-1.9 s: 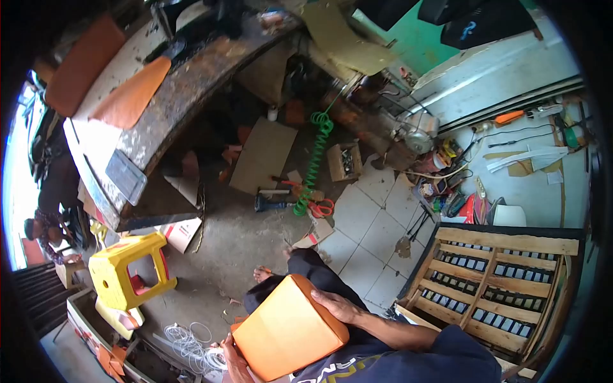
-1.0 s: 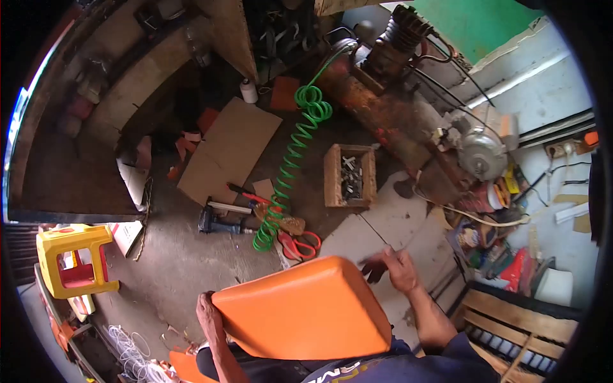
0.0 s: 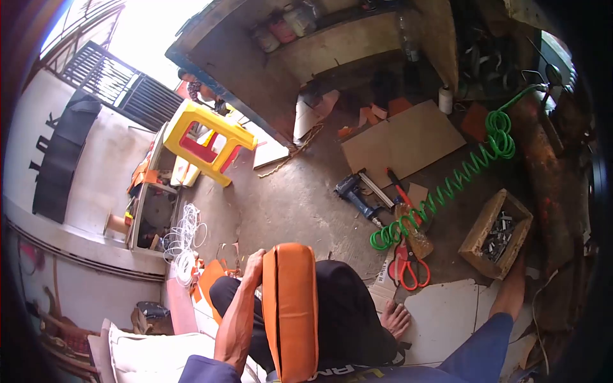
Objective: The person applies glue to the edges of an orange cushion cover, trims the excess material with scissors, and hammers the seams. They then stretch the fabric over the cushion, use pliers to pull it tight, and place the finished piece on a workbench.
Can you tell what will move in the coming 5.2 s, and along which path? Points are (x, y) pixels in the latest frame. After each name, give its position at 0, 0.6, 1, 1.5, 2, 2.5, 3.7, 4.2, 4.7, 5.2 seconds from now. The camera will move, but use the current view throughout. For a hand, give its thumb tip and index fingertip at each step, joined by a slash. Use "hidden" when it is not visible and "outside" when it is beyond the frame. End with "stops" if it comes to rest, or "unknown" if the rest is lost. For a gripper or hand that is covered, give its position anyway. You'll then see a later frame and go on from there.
orange cushion: (290, 311) (277, 310) (264, 314) (281, 327) (303, 340) (312, 343) (296, 320) (296, 317) stops
small white glue bottle: hidden hidden (479, 296) (364, 339) (367, 356) (381, 356) (318, 270) (319, 262) (315, 258) (321, 271)
left hand: (266, 255)/(268, 259) (251, 280)/(266, 267) (259, 284)/(270, 261) (344, 251)/(334, 253) (323, 319)/(327, 313) (320, 325)/(324, 318) (314, 318)/(320, 305) (314, 313)/(320, 302) stops
right hand: (517, 234)/(523, 226) (511, 268)/(517, 256) (473, 300)/(479, 293) (349, 339)/(365, 333) (350, 351)/(371, 349) (374, 362)/(391, 351) (314, 277)/(326, 264) (314, 270)/(326, 256) (311, 264)/(320, 255) (319, 280)/(329, 270)

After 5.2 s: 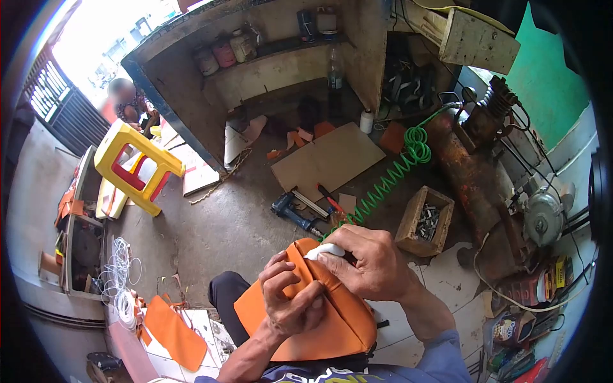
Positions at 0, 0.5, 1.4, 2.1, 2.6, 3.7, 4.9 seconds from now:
small white glue bottle: (326, 252) (335, 263) (352, 288) (353, 295) (352, 300) (364, 319) (379, 334)
right hand: (326, 259)/(332, 249) (332, 271)/(339, 261) (348, 296)/(353, 285) (348, 303)/(352, 291) (348, 307)/(348, 297) (358, 327)/(369, 318) (372, 345)/(381, 336)

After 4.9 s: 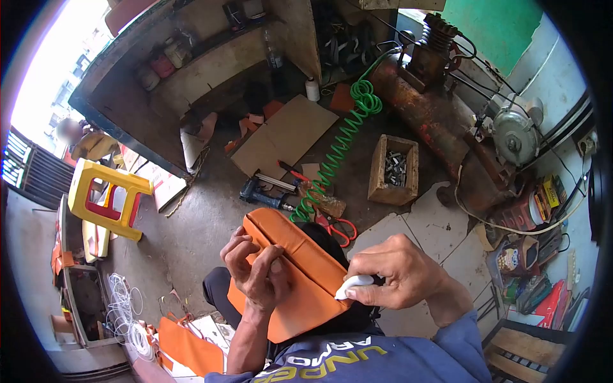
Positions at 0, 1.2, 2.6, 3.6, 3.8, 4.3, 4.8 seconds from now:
small white glue bottle: (354, 284) (413, 254) stops
left hand: (275, 258)/(278, 247) (245, 235)/(244, 209) (288, 246)/(261, 217) (247, 234)/(234, 218) (249, 234)/(245, 225) (251, 236)/(248, 218) (284, 254)/(250, 236)
right hand: (351, 297)/(359, 287) (419, 258)/(432, 251) (324, 273)/(348, 238) (310, 274)/(346, 227) (313, 273)/(346, 229) (315, 277)/(348, 229) (351, 226)/(348, 222)

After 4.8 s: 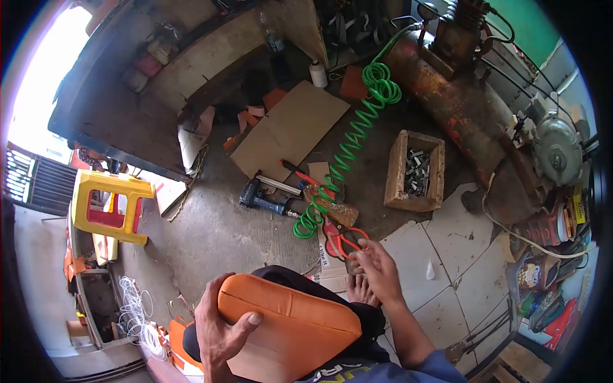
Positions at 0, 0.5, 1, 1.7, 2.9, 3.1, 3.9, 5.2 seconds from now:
orange cushion: (285, 326) (291, 316) (278, 331) (270, 335) (266, 338) (277, 336) (264, 353) (252, 335)
orange-handled scissors: (342, 238) (340, 241) (344, 253) (384, 316) (440, 284) (413, 282) hidden (403, 284)
left hand: (266, 317)/(234, 279) (284, 290)/(251, 264) (320, 325)/(294, 272) (321, 320)/(291, 274) (305, 300)/(287, 287) (272, 287)/(267, 288) (195, 283)/(236, 294) (289, 337)/(270, 308)
right hand: (360, 253)/(358, 243) (352, 235)/(358, 226) (350, 266)/(350, 244) (386, 351)/(363, 306) (442, 302)/(426, 288) (406, 292)/(413, 274) (230, 306)/(246, 266) (297, 322)/(321, 274)

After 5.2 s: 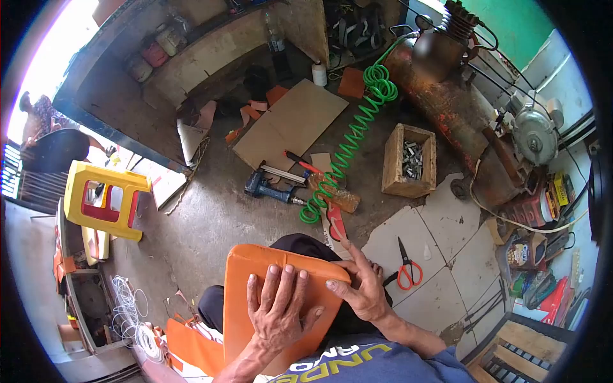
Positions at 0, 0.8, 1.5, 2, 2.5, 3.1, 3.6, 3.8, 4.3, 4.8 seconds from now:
orange cushion: (283, 306) (289, 299) (283, 305) (284, 298) (285, 305) (284, 305) (262, 317) (252, 312) (236, 308) (276, 330)
left hand: (319, 305)/(301, 275) (231, 281)/(219, 263) (218, 299)/(221, 281) (221, 291)/(223, 272) (219, 305)/(221, 283) (216, 290)/(225, 290) (183, 275)/(207, 270) (177, 262)/(201, 258) (176, 308)/(183, 294) (288, 380)/(290, 369)
right hand: (328, 286)/(344, 241) (372, 281)/(355, 260) (380, 253)/(366, 251) (383, 259)/(367, 258) (376, 282)/(361, 282) (345, 344)/(328, 298) (302, 260)/(292, 274) (254, 245)/(262, 259) (262, 285)/(252, 259) (317, 251)/(287, 243)

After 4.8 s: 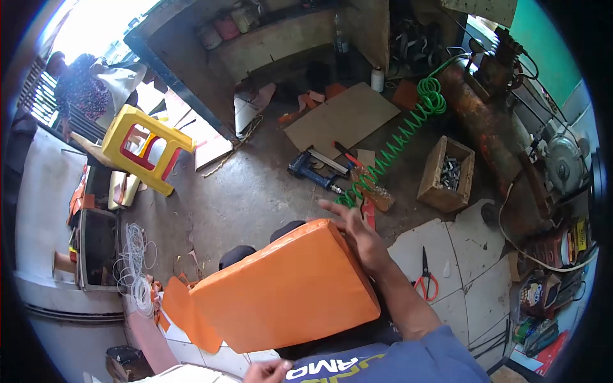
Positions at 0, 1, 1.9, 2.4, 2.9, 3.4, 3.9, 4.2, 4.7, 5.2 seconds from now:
orange cushion: (289, 289) (282, 304) (277, 306) (278, 305) (280, 304) (279, 294) (278, 292) (268, 291) (260, 297) (261, 299)
small white glue bottle: (447, 269) (447, 269) (447, 269) (447, 269) (447, 269) (447, 269) (426, 257) (405, 245) (341, 208) (267, 237)
left hand: (278, 359)/(284, 348) (301, 272)/(301, 261) (328, 286)/(331, 278) (331, 283)/(330, 276) (325, 276)/(323, 269) (328, 286)/(320, 268) (279, 276)/(279, 259) (277, 276)/(273, 257) (278, 283)/(267, 263) (278, 290)/(265, 269)
right hand: (355, 211)/(325, 205) (325, 285)/(337, 269) (337, 291)/(347, 279) (340, 284)/(347, 276) (342, 282)/(347, 281) (399, 259)/(406, 250) (450, 267)/(459, 267) (451, 270)/(455, 272) (340, 218)/(345, 207) (265, 240)/(268, 234)

